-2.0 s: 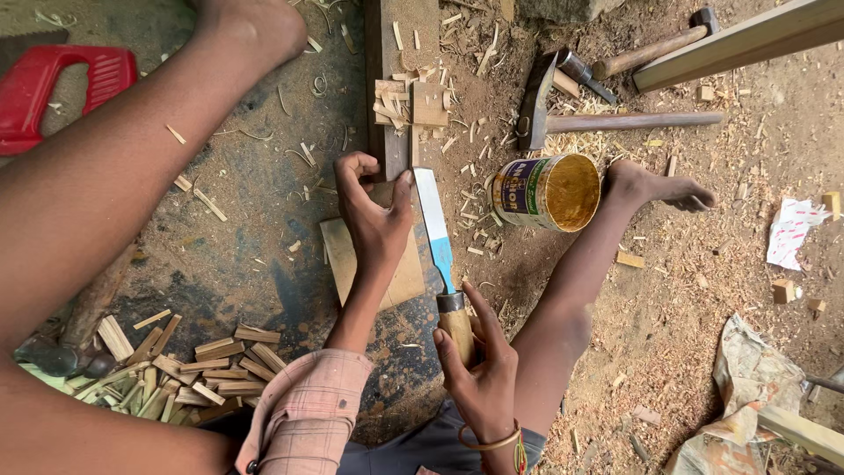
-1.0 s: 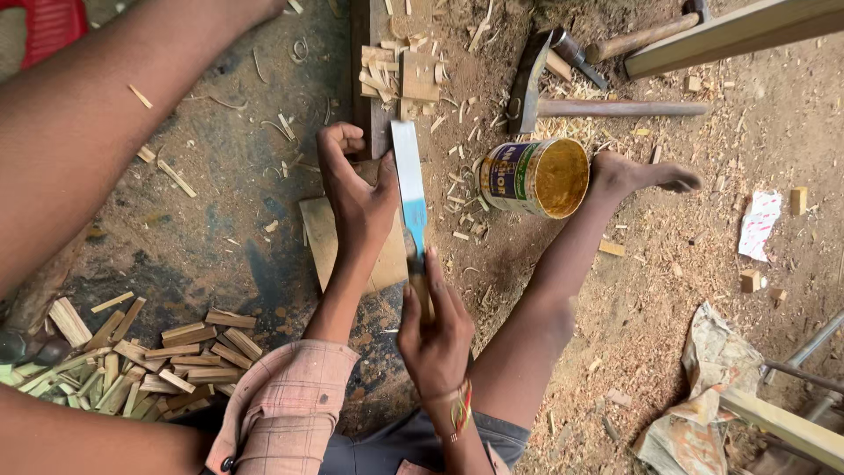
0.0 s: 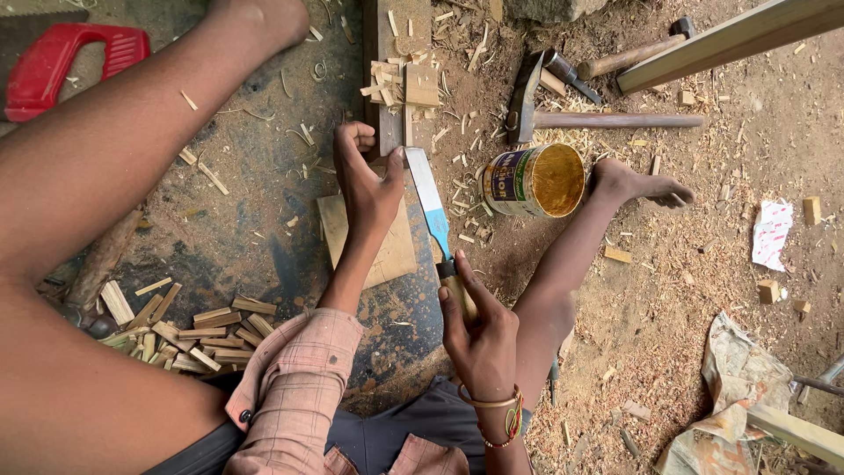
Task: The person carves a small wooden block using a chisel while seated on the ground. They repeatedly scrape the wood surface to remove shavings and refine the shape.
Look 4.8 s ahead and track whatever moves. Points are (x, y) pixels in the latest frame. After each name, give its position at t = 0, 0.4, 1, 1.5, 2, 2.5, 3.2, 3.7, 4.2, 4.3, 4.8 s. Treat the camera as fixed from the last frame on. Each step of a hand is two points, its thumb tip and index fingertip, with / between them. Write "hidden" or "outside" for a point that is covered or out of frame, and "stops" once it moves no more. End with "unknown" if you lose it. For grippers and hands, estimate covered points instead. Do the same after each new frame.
chisel with blue blade and wooden handle: (440, 237) (430, 235) (448, 211) (442, 227) (435, 227) (424, 212) (426, 200) (433, 227) (427, 213) (426, 197) (441, 215)
small wooden peg: (407, 125) (406, 124) (405, 124) (408, 128) (402, 119) (392, 103) (401, 110) (399, 121) (405, 113) (399, 124) (403, 116)
left hand: (398, 153)/(370, 133) (395, 153)/(370, 134) (397, 154)/(401, 140) (405, 158)/(398, 145) (395, 154)/(380, 146) (388, 143)/(370, 136) (396, 150)/(387, 148) (397, 149)/(381, 146) (400, 154)/(381, 135) (401, 153)/(380, 136) (404, 148)/(397, 129)
right hand: (447, 290)/(463, 256) (429, 288)/(447, 253) (438, 276)/(466, 239) (440, 283)/(461, 247) (438, 279)/(457, 242) (428, 265)/(447, 230) (425, 257)/(445, 219) (433, 282)/(454, 245) (429, 268)/(445, 230) (426, 254)/(445, 215) (435, 275)/(460, 235)

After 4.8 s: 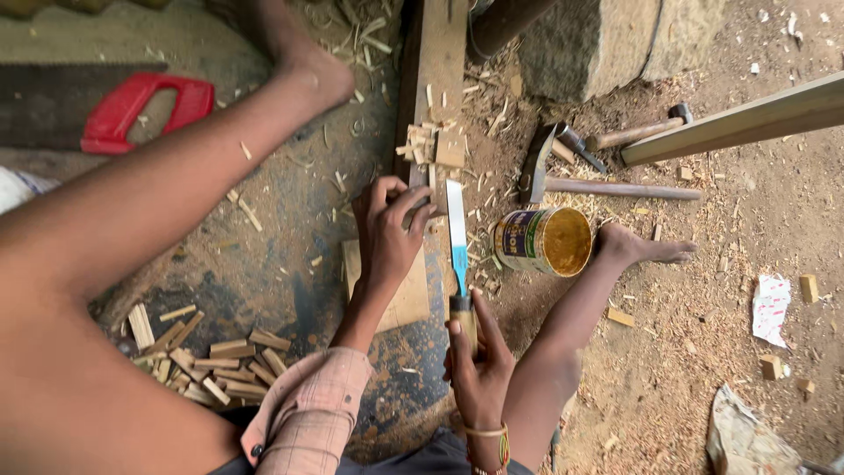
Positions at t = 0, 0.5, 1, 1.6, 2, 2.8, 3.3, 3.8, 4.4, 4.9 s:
chisel with blue blade and wooden handle: (460, 269) (457, 289) (452, 279) (447, 253) (464, 280) (450, 272) (449, 260) (453, 280) (437, 260) (458, 267)
left hand: (430, 208)/(425, 191) (426, 211)/(419, 201) (420, 207)/(414, 205) (421, 214)/(418, 212) (421, 211)/(418, 207) (416, 206)/(407, 197) (412, 210)/(407, 196) (414, 206)/(409, 196) (414, 203)/(407, 192) (419, 204)/(409, 185)
right hand: (452, 326)/(477, 290) (455, 338)/(476, 305) (452, 333)/(470, 297) (441, 307)/(459, 276) (458, 333)/(480, 300) (451, 321)/(467, 287) (440, 316)/(462, 283) (456, 330)/(473, 293) (434, 310)/(454, 279) (451, 319)/(477, 288)

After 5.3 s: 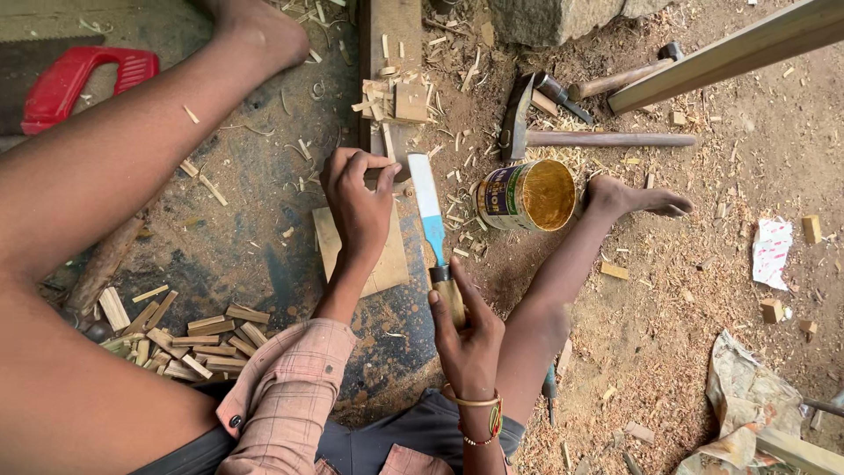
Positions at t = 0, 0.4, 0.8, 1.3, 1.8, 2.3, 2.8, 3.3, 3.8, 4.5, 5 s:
chisel with blue blade and wooden handle: (435, 241) (430, 239) (427, 237) (426, 239) (413, 209) (441, 234) (419, 236) (420, 234) (414, 204) (423, 231) (417, 219)
left hand: (394, 168)/(384, 167) (394, 174)/(385, 166) (391, 171)/(384, 166) (390, 170)/(385, 167) (390, 173)/(386, 168) (394, 173)/(390, 161) (387, 167)/(380, 161) (385, 163)/(370, 162) (385, 158)/(370, 165) (383, 166)/(366, 166) (381, 158)/(365, 160)
right hand: (435, 294)/(456, 258) (432, 290)/(449, 256) (430, 288)/(450, 252) (431, 291)/(448, 260) (411, 262)/(431, 232) (432, 290)/(457, 256) (422, 289)/(439, 252) (422, 285)/(442, 252) (417, 253)/(434, 217) (429, 286)/(446, 251) (424, 269)/(441, 236)

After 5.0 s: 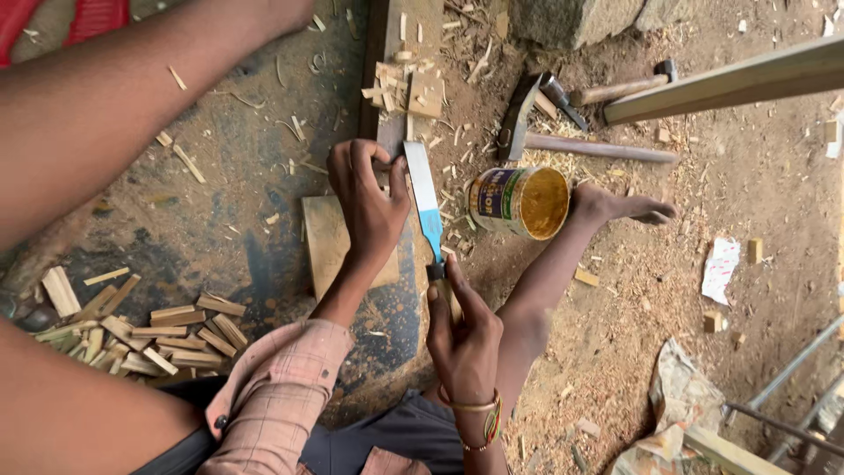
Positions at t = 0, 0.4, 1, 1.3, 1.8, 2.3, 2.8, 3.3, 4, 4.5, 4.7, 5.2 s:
chisel with blue blade and wooden handle: (433, 234) (418, 211) (433, 257) (426, 245) (431, 240) (429, 246) (435, 240) (424, 244) (418, 217) (416, 229) (415, 223) (442, 230)
small wooden peg: (409, 127) (401, 135) (400, 139) (396, 138) (396, 136) (399, 142) (401, 137) (398, 136) (387, 140) (394, 125) (396, 125) (398, 138)
right hand: (435, 290)/(456, 255) (413, 263)/(436, 229) (428, 316)/(455, 278) (424, 305)/(449, 268) (434, 299)/(453, 261) (434, 304)/(451, 267) (438, 298)/(455, 261) (428, 301)/(443, 268) (418, 275)/(437, 244) (415, 290)/(432, 259) (413, 280)/(431, 249) (434, 291)/(457, 251)

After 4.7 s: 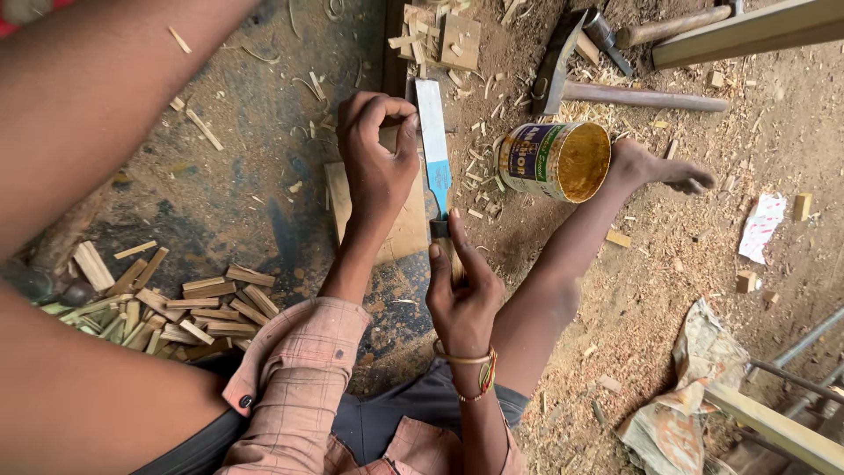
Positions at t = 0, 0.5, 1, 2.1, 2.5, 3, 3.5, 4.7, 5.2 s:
chisel with blue blade and wooden handle: (439, 185) (470, 193) (452, 210) (441, 201) (443, 191) (449, 189) (433, 163) (438, 181) (428, 169)
small wooden peg: (421, 71) (423, 87) (422, 91) (412, 73) (415, 70) (418, 69) (414, 68) (418, 61) (408, 72)
left hand: (410, 122)/(406, 119) (413, 119)/(417, 103) (415, 121)/(409, 111) (402, 110)/(399, 103) stops
right hand: (436, 247)/(457, 214) (459, 261)/(485, 217) (438, 279)/(471, 233) (440, 265)/(463, 234) (450, 255)/(468, 226) (458, 254)/(481, 224) (431, 220)/(456, 195) (441, 243)/(463, 210) (423, 221)/(448, 192)

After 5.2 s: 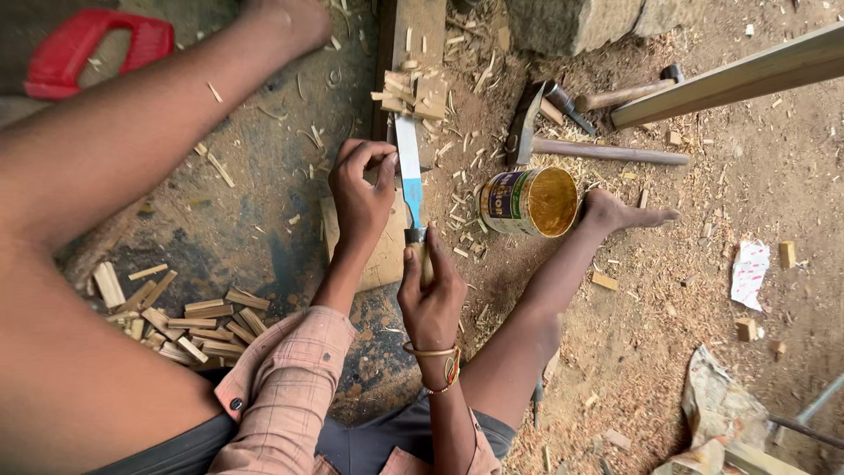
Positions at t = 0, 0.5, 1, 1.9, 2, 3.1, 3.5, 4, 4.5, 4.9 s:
chisel with blue blade and wooden handle: (413, 202) (446, 288) (461, 282) (472, 281) (478, 288) (467, 283) (474, 279) (484, 276) (466, 269) (459, 262)
small wooden peg: (394, 129) (405, 147) (521, 192) hidden hidden hidden hidden hidden hidden hidden
small wooden peg: hidden hidden hidden hidden hidden hidden (341, 241) (422, 129) (426, 136) (432, 140)
left hand: (391, 158)/(389, 153) (407, 167)/(396, 162) (506, 199)/(508, 174) (443, 231)/(441, 216) (317, 234)/(318, 207) (244, 290)/(251, 287) (336, 250)/(331, 234) (437, 144)/(421, 125) (418, 162)/(414, 156) (421, 198)/(423, 180)
right hand: (411, 246)/(431, 221) (449, 334)/(460, 304) (461, 318)/(465, 293) (469, 310)/(464, 294) (461, 311)/(455, 308) (453, 306)/(453, 296) (456, 306)/(457, 297) (462, 306)/(465, 297) (452, 307)/(466, 285) (444, 324)/(472, 289)

